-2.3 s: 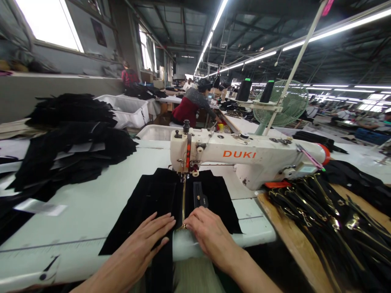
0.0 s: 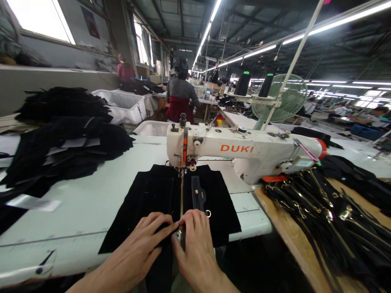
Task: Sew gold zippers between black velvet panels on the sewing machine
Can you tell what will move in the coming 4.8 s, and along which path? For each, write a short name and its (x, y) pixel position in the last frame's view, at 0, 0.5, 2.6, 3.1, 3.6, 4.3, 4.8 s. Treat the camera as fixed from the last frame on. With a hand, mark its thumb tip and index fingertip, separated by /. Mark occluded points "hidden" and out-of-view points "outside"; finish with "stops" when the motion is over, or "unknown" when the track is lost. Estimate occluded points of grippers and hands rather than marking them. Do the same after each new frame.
black velvet panels joined by a gold zipper: (175, 208) (176, 208) hidden hidden (173, 184) (169, 176) (170, 176)

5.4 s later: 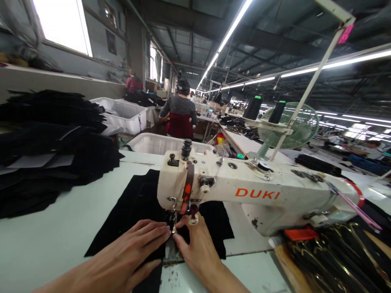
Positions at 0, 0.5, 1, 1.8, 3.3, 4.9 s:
black velvet panels joined by a gold zipper: (158, 220) (156, 215) (156, 213) (157, 217) (157, 205) hidden
left hand: (158, 262)/(176, 237) (156, 251)/(176, 234) unknown
right hand: (178, 234)/(177, 225) (178, 229)/(178, 212) (182, 217)/(180, 203) (178, 233)/(171, 229) (191, 217)/(186, 222) unknown

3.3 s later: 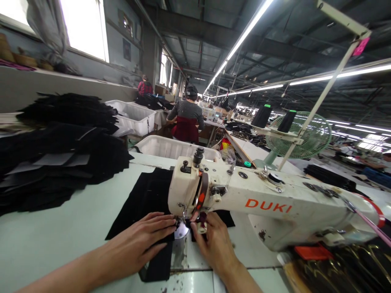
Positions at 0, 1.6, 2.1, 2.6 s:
black velvet panels joined by a gold zipper: (164, 210) hidden hidden outside

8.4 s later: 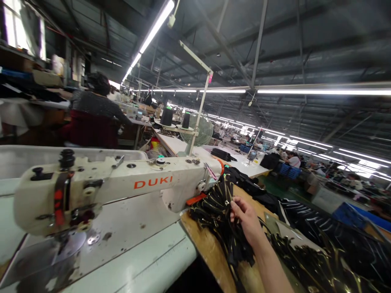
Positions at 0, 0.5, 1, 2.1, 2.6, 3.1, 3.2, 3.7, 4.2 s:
gold zipper on black tape: (230, 213) (228, 225) (222, 231) (185, 255) outside outside outside (70, 282) outside
right hand: (232, 201)/(229, 202) (232, 197)/(231, 199) (228, 203)/(226, 206) (212, 217)/(207, 218) outside (67, 280)/(51, 279) (67, 284)/(48, 285) outside/(48, 290) outside/(47, 288)

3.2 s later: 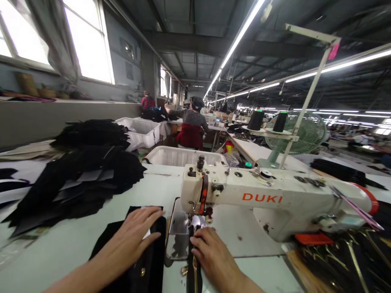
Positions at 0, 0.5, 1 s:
gold zipper on black tape: (195, 265) (198, 254) (193, 276)
black velvet panel with white label: (131, 254) (159, 252) (147, 268)
left hand: (160, 238)/(165, 222) (177, 230)/(181, 220) (179, 266)/(189, 239)
right hand: (195, 252)/(188, 246) (189, 264)/(189, 251) (193, 265)/(189, 250)

